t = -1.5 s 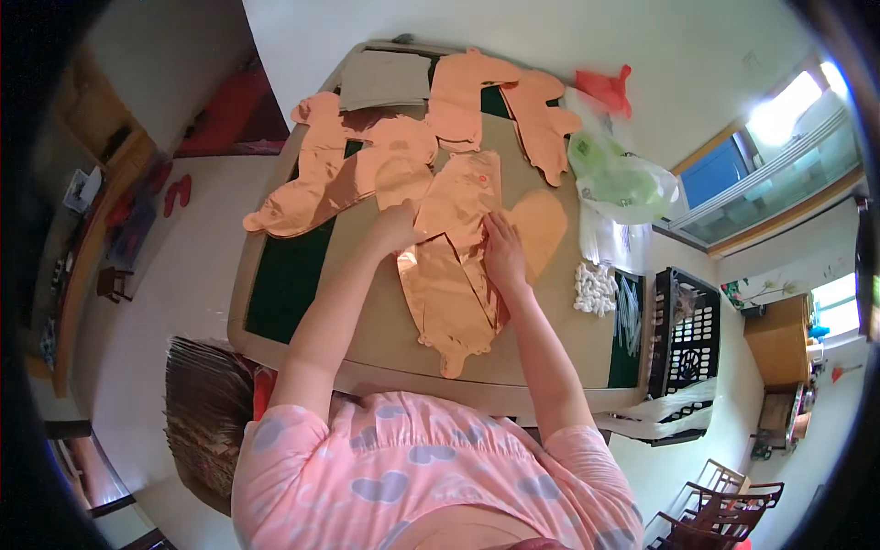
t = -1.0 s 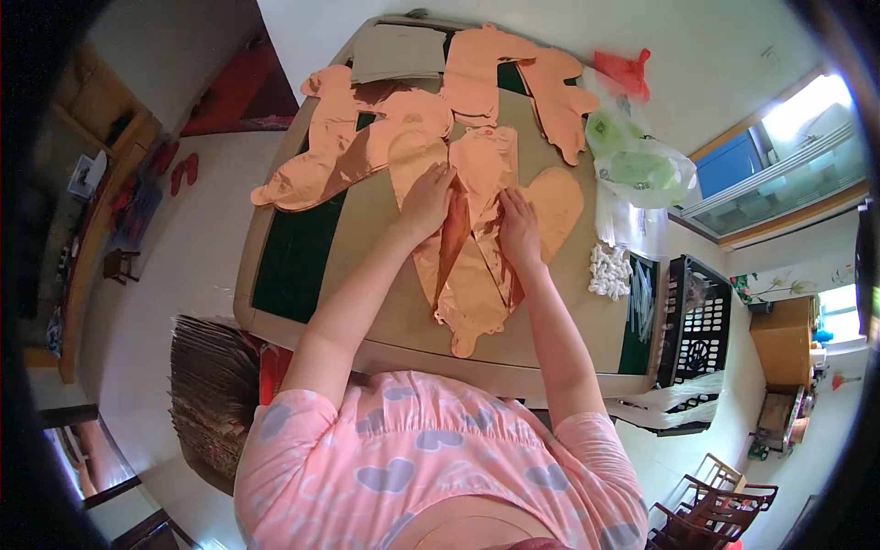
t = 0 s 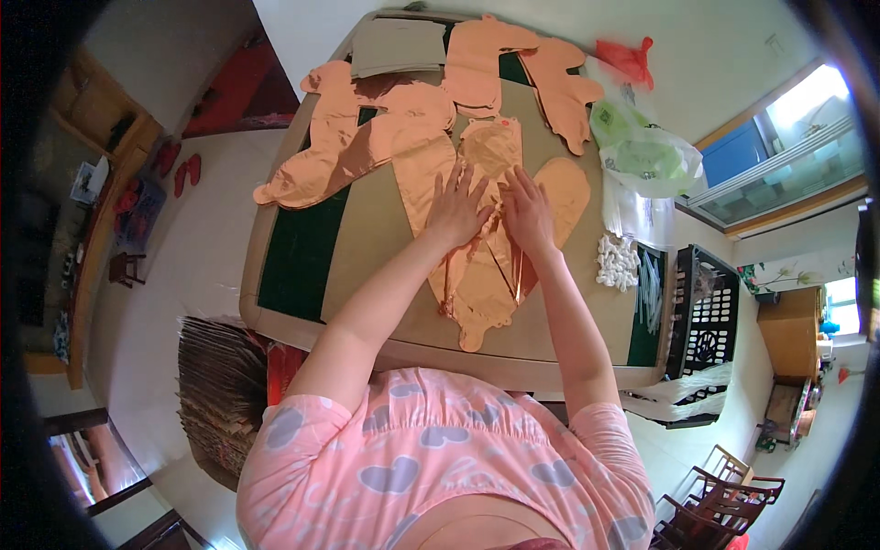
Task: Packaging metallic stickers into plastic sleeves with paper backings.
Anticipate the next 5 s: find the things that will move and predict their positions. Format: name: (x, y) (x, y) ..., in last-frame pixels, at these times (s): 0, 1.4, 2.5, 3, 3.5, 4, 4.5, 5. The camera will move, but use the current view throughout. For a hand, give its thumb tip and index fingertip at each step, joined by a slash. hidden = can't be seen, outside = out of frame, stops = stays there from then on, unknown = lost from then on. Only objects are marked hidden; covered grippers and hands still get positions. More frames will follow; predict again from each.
left hand: (492, 207)/(484, 176) (455, 275)/(461, 242) (463, 247)/(465, 213) (446, 311)/(453, 273) (467, 203)/(469, 184) (481, 218)/(487, 193) (480, 223)/(488, 199) (481, 229)/(490, 203)

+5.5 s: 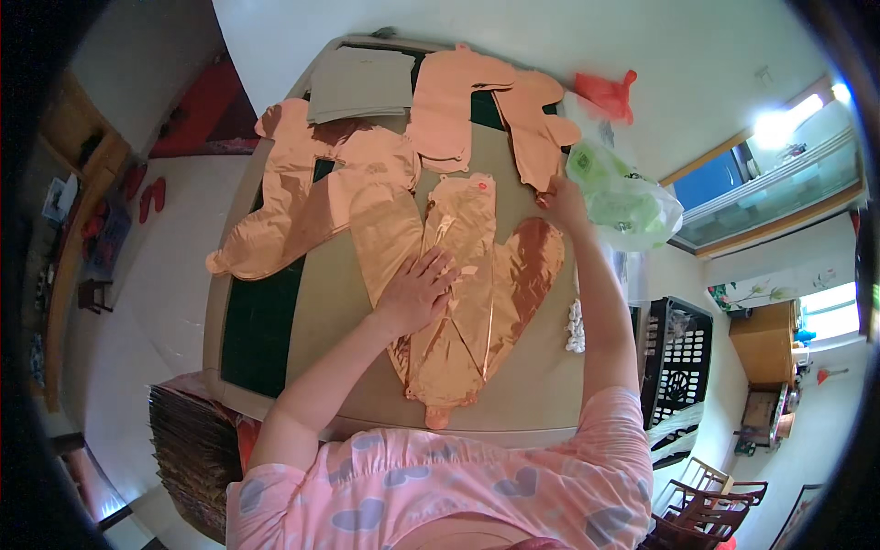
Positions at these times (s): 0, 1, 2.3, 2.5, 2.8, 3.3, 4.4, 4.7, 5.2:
rose-gold foil letter A cutout: (459, 289) (460, 291) (454, 281) (451, 280) (452, 282) (450, 284) (458, 245) stops
grey cardboard backing card: (362, 82) (362, 82) (362, 82) (359, 83) (365, 80) (380, 75) (449, 307) (451, 309) (453, 313)
left hand: (446, 297)/(455, 269) (447, 296)/(458, 268) (355, 129)/(356, 117) (354, 115)/(357, 102) (362, 111)/(364, 104) (375, 92)/(372, 87) (438, 332)/(440, 305) (449, 336)/(455, 309) (445, 337)/(454, 310)
right hand: (546, 194)/(550, 191) (560, 182)/(563, 169) (520, 252)/(517, 234) (526, 263)/(522, 249) (534, 274)/(528, 264) (545, 270)/(540, 260) (479, 319)/(486, 293) (480, 319)/(487, 294) (493, 229)/(501, 222)

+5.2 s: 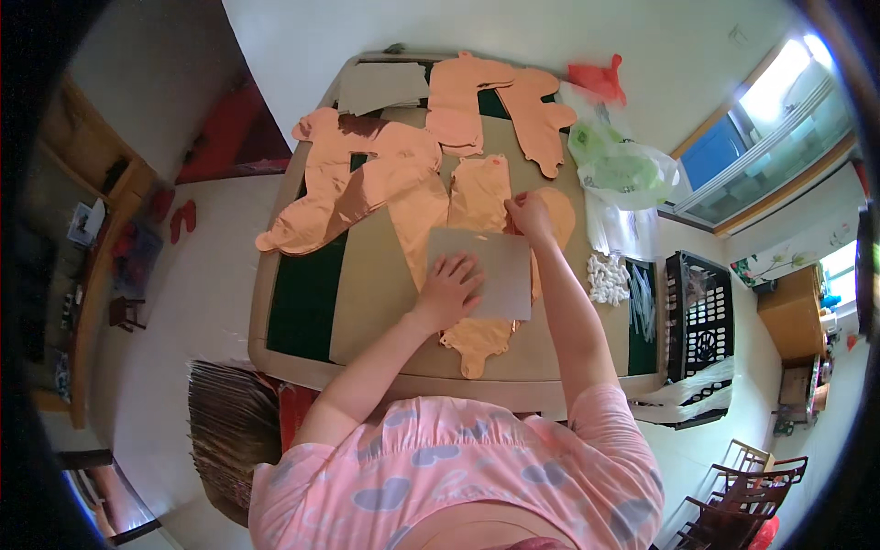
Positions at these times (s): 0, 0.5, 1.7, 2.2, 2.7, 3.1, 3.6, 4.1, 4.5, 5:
rose-gold foil letter A cutout: (478, 217) (475, 255) (469, 266) (476, 261) (480, 261) (476, 264) (483, 267) (480, 255) stops
grey cardboard backing card: (480, 274) (519, 274) (432, 245) (432, 245) (432, 245) (432, 245) (517, 279) (520, 262) (522, 260) (556, 312)
left hand: (475, 299)/(480, 274) (473, 297)/(478, 267) (448, 254)/(443, 233) (460, 279)/(458, 256) (479, 255)/(473, 228) (466, 274)/(454, 240) (464, 273)/(452, 238) (468, 254)/(456, 221) (445, 263)/(446, 239) (446, 284)/(448, 267)
right hand: (507, 204)/(514, 199) (533, 265)/(525, 255) (483, 265)/(477, 246) (495, 254)/(492, 235) (492, 261)/(491, 241) (493, 269)/(491, 247) (527, 298)/(527, 292) (522, 246)/(531, 245) (523, 245)/(531, 245) (605, 297)/(604, 294)

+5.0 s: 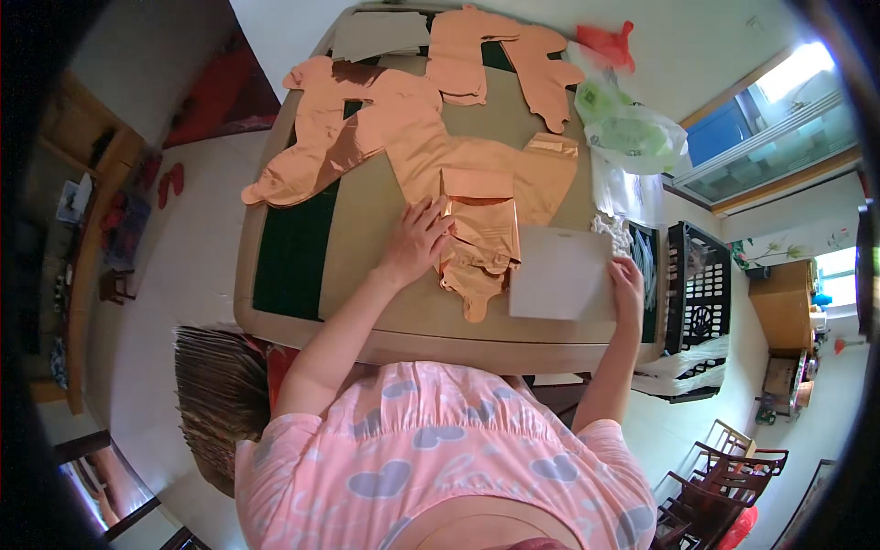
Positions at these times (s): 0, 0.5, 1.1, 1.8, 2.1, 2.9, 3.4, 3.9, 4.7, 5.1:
grey cardboard backing card: (561, 274) (476, 276) (471, 280) (474, 280) (474, 280) (475, 297) stops
left hand: (446, 238)/(450, 220) (439, 238)/(449, 215) (423, 204)/(425, 192) (455, 207)/(442, 207) (445, 215)/(438, 213) (441, 207)/(436, 197) (444, 216)/(452, 207) (441, 212)/(444, 203) (449, 225)/(456, 214) (447, 231)/(454, 217)
right hand: (610, 262)/(609, 259) (532, 265)/(537, 258) (482, 281)/(484, 254) (482, 283)/(485, 254) (485, 286)/(490, 256) (476, 246)/(473, 233) (474, 245)/(469, 229) (473, 250)/(464, 230) stops

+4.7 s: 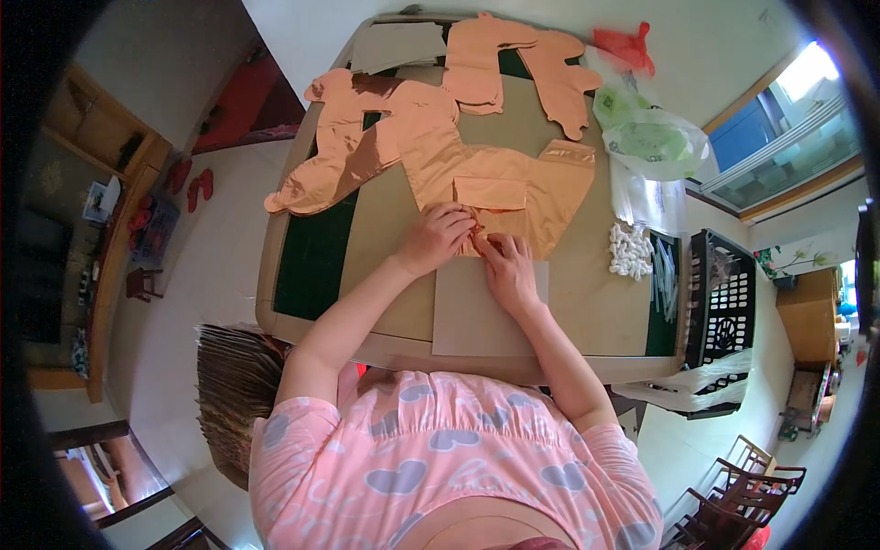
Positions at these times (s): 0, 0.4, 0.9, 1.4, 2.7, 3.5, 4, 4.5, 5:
rose-gold foil letter A cutout: (491, 202) (490, 204) (489, 202) (491, 202) (493, 243) (488, 239) (482, 238) (487, 235) (500, 239)
left hand: (465, 235)/(471, 223) (463, 240)/(470, 226) (444, 198)/(442, 198) (470, 217)/(459, 214) (462, 275)/(467, 267) (461, 275)/(469, 267) (442, 271)/(447, 258) (482, 287)/(472, 248) (482, 288)/(472, 247)
right hand: (490, 260)/(480, 238) (490, 261)/(478, 237) (488, 260)/(478, 239) (489, 259)/(481, 238) (485, 300)/(482, 279) (503, 261)/(500, 242) (490, 278)/(484, 254) (501, 270)/(495, 250) (543, 248)/(549, 242)

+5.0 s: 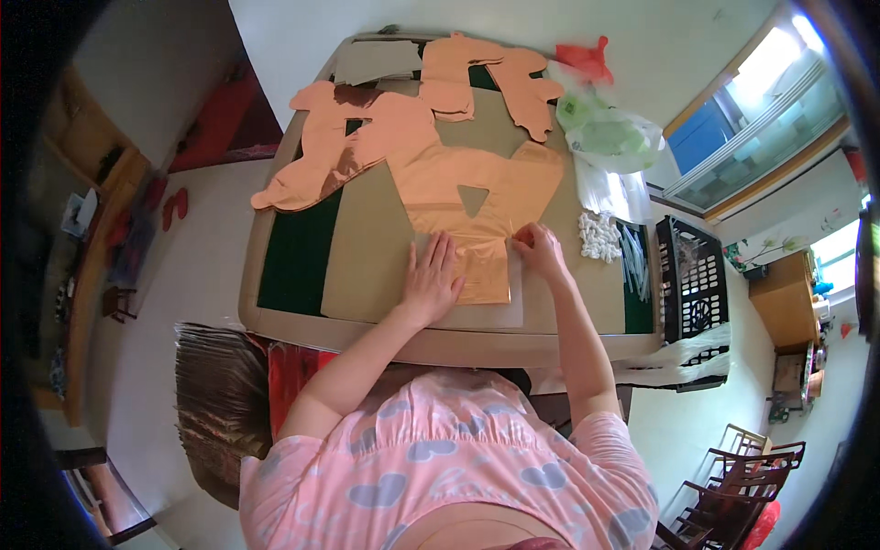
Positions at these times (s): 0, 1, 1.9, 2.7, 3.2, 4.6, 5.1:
rose-gold foil letter A cutout: (476, 231) (476, 229) (469, 227) (474, 232) (473, 229) (473, 259) (471, 249)
grey cardboard backing card: (472, 312) (479, 316) (471, 315) (474, 317) (477, 312) (481, 212) (470, 227)
right hand: (516, 241)/(521, 235) (516, 236)/(507, 234) (481, 267)/(486, 238) (522, 253)/(526, 236) (516, 254)/(526, 247) (538, 204)/(538, 196) (522, 239)/(521, 231)

